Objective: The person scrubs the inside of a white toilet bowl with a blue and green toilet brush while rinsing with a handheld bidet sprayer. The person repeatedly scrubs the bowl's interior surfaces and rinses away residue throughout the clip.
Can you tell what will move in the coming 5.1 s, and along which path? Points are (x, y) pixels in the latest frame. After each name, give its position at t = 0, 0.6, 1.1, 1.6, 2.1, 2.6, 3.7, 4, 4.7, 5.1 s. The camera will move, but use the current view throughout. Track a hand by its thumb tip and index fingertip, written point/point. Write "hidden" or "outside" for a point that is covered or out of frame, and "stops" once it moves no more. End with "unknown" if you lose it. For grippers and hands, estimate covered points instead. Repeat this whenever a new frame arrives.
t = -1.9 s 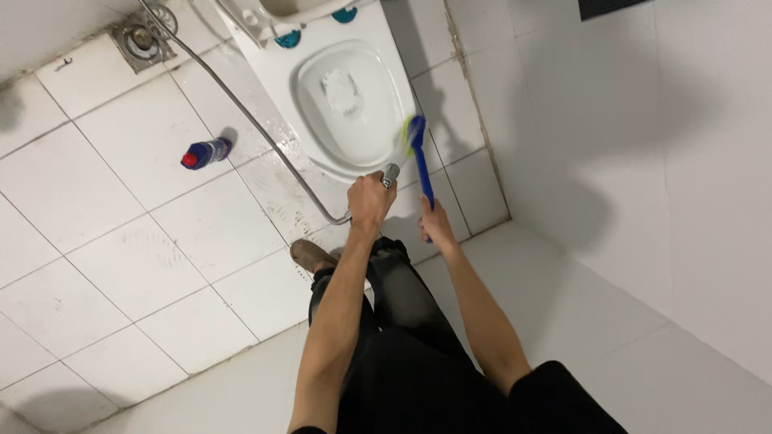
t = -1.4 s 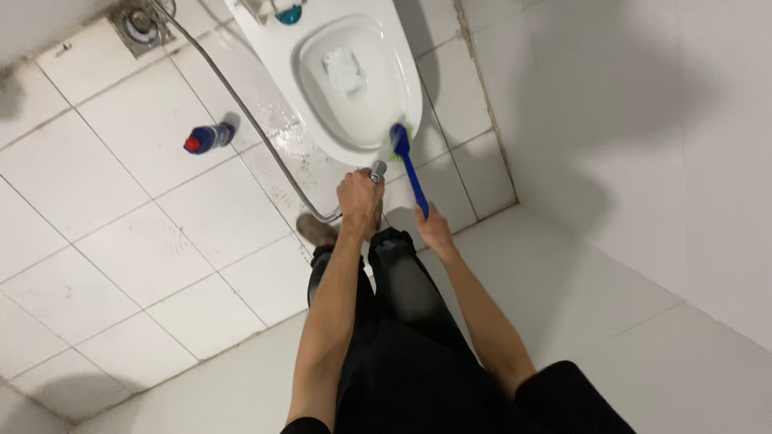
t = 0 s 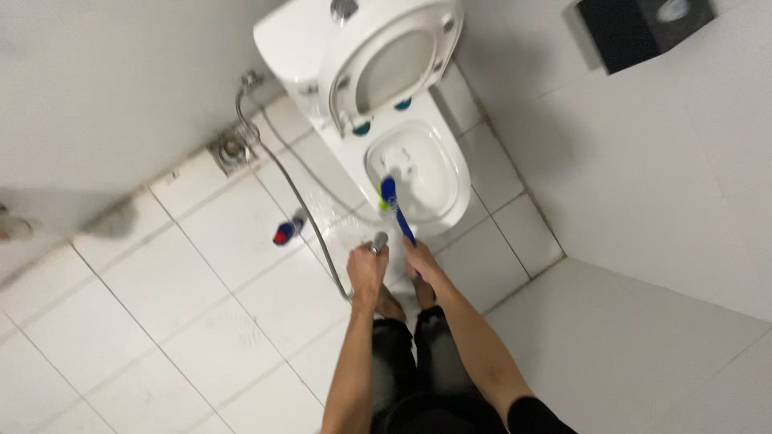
blue and green toilet brush: (399, 217) (446, 226) (463, 213) (468, 149) (471, 169) (468, 167) (473, 184) (454, 161) (453, 225) (446, 247)
chrome bidet sprayer with hose: (378, 244) (407, 232) (432, 205) (446, 175) (452, 174) (450, 170) (433, 182) (434, 189) (420, 244) (417, 245)
left hand: (383, 245)/(379, 251) (414, 238)/(406, 246) (437, 208)/(431, 215) (452, 180)/(446, 189) (459, 177)/(453, 184) (455, 176)/(449, 185) (440, 183)/(435, 189) (440, 194)/(433, 202) (423, 247)/(417, 253) (421, 251)/(415, 256)
right hand: (406, 235)/(404, 249) (454, 250)/(461, 252) (476, 240)/(479, 239) (480, 184)/(479, 194) (480, 196)/(479, 209) (479, 193)/(477, 207) (476, 195)/(477, 203) (468, 207)/(466, 215) (457, 253)/(458, 259) (452, 264)/(457, 268)

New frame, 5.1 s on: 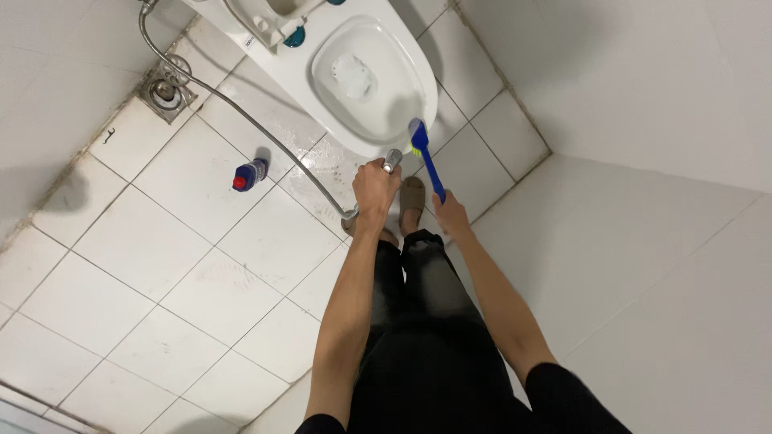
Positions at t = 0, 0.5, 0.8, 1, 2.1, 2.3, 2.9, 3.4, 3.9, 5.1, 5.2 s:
blue and green toilet brush: (427, 159) (404, 153) (430, 141) (413, 151) (427, 43) (448, 88) (447, 65) (452, 74) (448, 82) (368, 126) (378, 137)
chrome bidet sprayer with hose: (391, 162) (383, 162) (379, 163) (390, 150) (399, 94) (398, 90) (408, 74) (412, 77) (413, 98) (337, 158) (326, 156)
left hand: (396, 167)/(390, 174) (389, 168)/(382, 174) (383, 168)/(381, 177) (396, 154)/(391, 164) (409, 95)/(404, 102) (406, 91)/(403, 100) (416, 77)/(413, 91) (418, 78)/(414, 90) (418, 103)/(415, 113) (344, 161)/(344, 171) (335, 161)/(334, 172)
right hand: (436, 176)/(443, 179) (414, 175)/(422, 193) (441, 161)/(450, 166) (428, 167)/(436, 182) (461, 74)/(468, 71) (469, 109)/(479, 106) (454, 81)/(454, 94) (457, 79)/(457, 100) (460, 92)/(459, 111) (390, 160)/(392, 173) (391, 165)/(392, 176)

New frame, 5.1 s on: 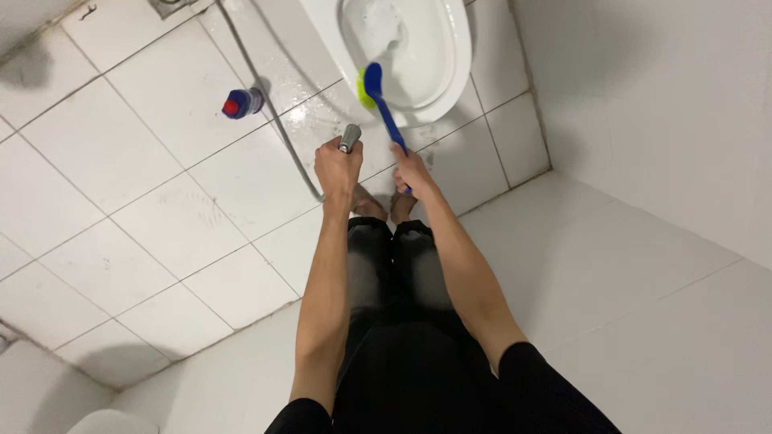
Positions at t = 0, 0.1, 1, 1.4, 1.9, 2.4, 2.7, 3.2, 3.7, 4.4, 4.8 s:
blue and green toilet brush: (385, 111) (393, 125) (367, 91) (351, 54) (368, 107) (438, 131) (461, 121) (464, 97) (451, 116) (479, 29) outside
chrome bidet sprayer with hose: (349, 139) (338, 134) (309, 145) (305, 139) (336, 153) (394, 161) (403, 157) (420, 146) (432, 134) (414, 99) (406, 74)
left hand: (356, 143)/(353, 153) (347, 142)/(342, 152) (316, 147)/(317, 161) (311, 141)/(313, 156) (342, 155)/(339, 169) (398, 166)/(389, 169) (408, 162)/(397, 166) (424, 151)/(413, 158) (430, 139)/(424, 145) (420, 106)/(416, 121) (412, 82)/(409, 98)
right hand: (399, 151)/(397, 164) (399, 157)/(396, 168) (378, 137)/(382, 146) (367, 111)/(375, 124) (386, 156)/(388, 162) (441, 173)/(445, 177) (456, 164)/(463, 167) (472, 136)/(478, 142) (465, 151)/(471, 150) (481, 94)/(482, 101) (470, 45)/(461, 56)

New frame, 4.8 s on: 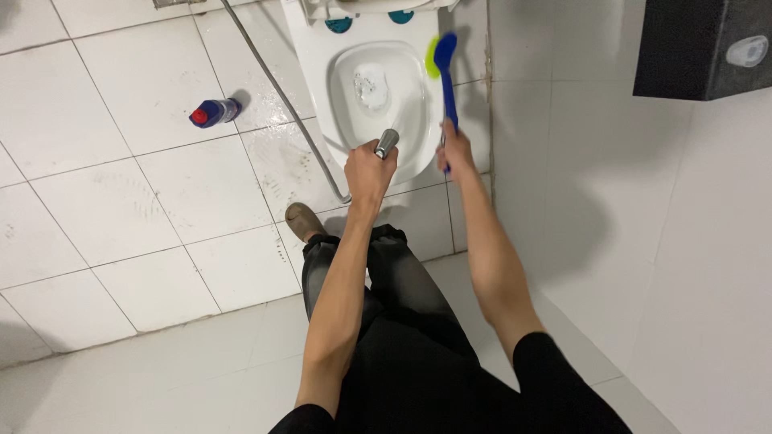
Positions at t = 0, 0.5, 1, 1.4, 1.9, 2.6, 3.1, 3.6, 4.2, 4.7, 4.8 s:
blue and green toilet brush: (448, 90) (376, 69) (300, 77) (312, 100) (318, 123) (359, 162) (380, 182) (381, 192) (447, 123) (444, 149) (439, 160)
chrome bidet sprayer with hose: (386, 143) (311, 124) (250, 135) (256, 140) (273, 162) (308, 182) (346, 200) (368, 193) (402, 158) (418, 163) (418, 162)
left hand: (390, 152)/(384, 164) (320, 127)/(318, 142) (258, 132)/(264, 150) (264, 142)/(268, 158) (279, 163)/(277, 174) (316, 188)/(306, 195) (349, 208)/(338, 210) (370, 196)/(363, 199) (405, 167)/(395, 172) (418, 166)/(410, 172) (418, 167)/(411, 172)
right hand: (445, 130)/(436, 135) (372, 102)/(361, 112) (320, 115)/(331, 120) (331, 134)/(343, 137) (337, 157)/(346, 155) (373, 201)/(377, 205) (388, 221)/(394, 219) (396, 225)/(400, 227) (444, 168)/(446, 171) (443, 183)/(442, 188) (441, 182)/(440, 187)

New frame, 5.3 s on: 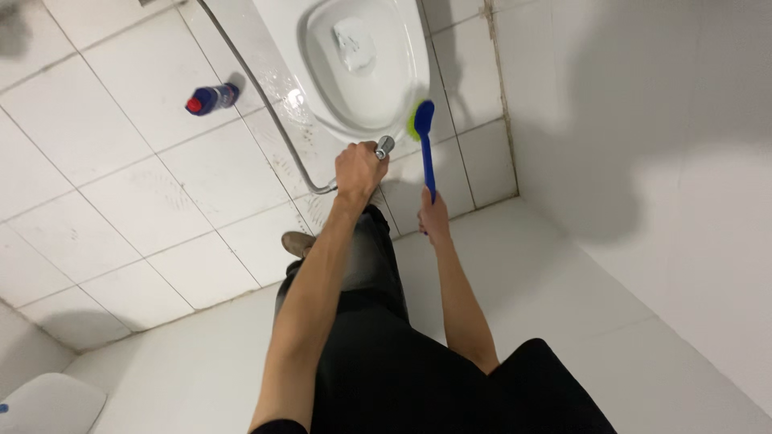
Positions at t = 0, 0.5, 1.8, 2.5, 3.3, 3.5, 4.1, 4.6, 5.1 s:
blue and green toilet brush: (426, 149) (394, 170) (322, 90) outside outside outside outside outside outside
chrome bidet sprayer with hose: (384, 147) (343, 162) (153, 85) outside outside outside outside outside outside
left hand: (380, 154)/(375, 158) (342, 170)/(336, 172) (163, 87)/(169, 92) outside outside outside outside outside outside
right hand: (426, 174)/(421, 182) (390, 204)/(387, 211) (324, 120)/(335, 123) outside outside outside (152, 21)/(181, 34) (146, 24)/(170, 45) (149, 32)/(176, 47)

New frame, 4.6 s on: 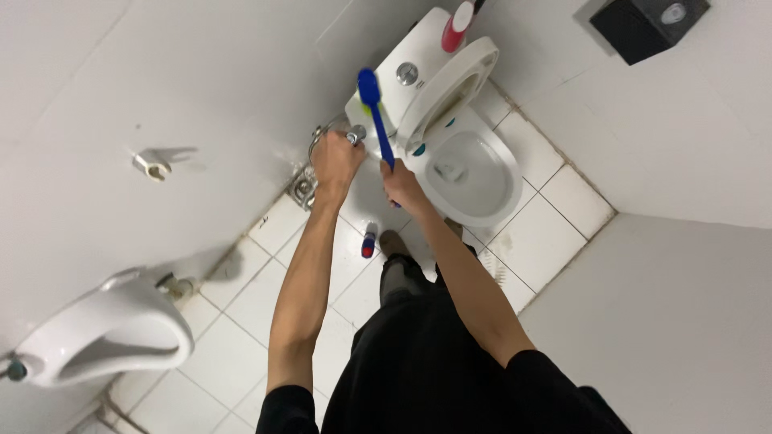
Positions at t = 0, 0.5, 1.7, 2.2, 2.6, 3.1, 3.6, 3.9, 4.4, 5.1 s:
blue and green toilet brush: (379, 124) (375, 143) (393, 139) (399, 116) (414, 178) (455, 212) (459, 239) (450, 227) (464, 251) (452, 237)
chrome bidet sprayer with hose: (356, 135) (360, 142) (361, 100) (366, 128) (371, 161) (413, 226) (427, 252) (427, 256) (429, 262) (411, 259)
left hand: (358, 143)/(352, 146) (362, 147)/(356, 150) (360, 111)/(357, 117) (368, 136)/(366, 140) (377, 167)/(375, 173) (416, 228)/(413, 236) (430, 249)/(425, 257) (435, 258)/(428, 265) (434, 261)/(429, 269) (417, 259)/(415, 270)
right hand: (384, 174)/(388, 186) (384, 179)/(390, 186) (403, 172)/(407, 179) (410, 165)/(410, 176) (436, 222)/(441, 225) (468, 233)/(468, 248) (467, 247)/(464, 264) (467, 251)/(468, 270) (470, 268)/(475, 286) (462, 261)/(466, 280)

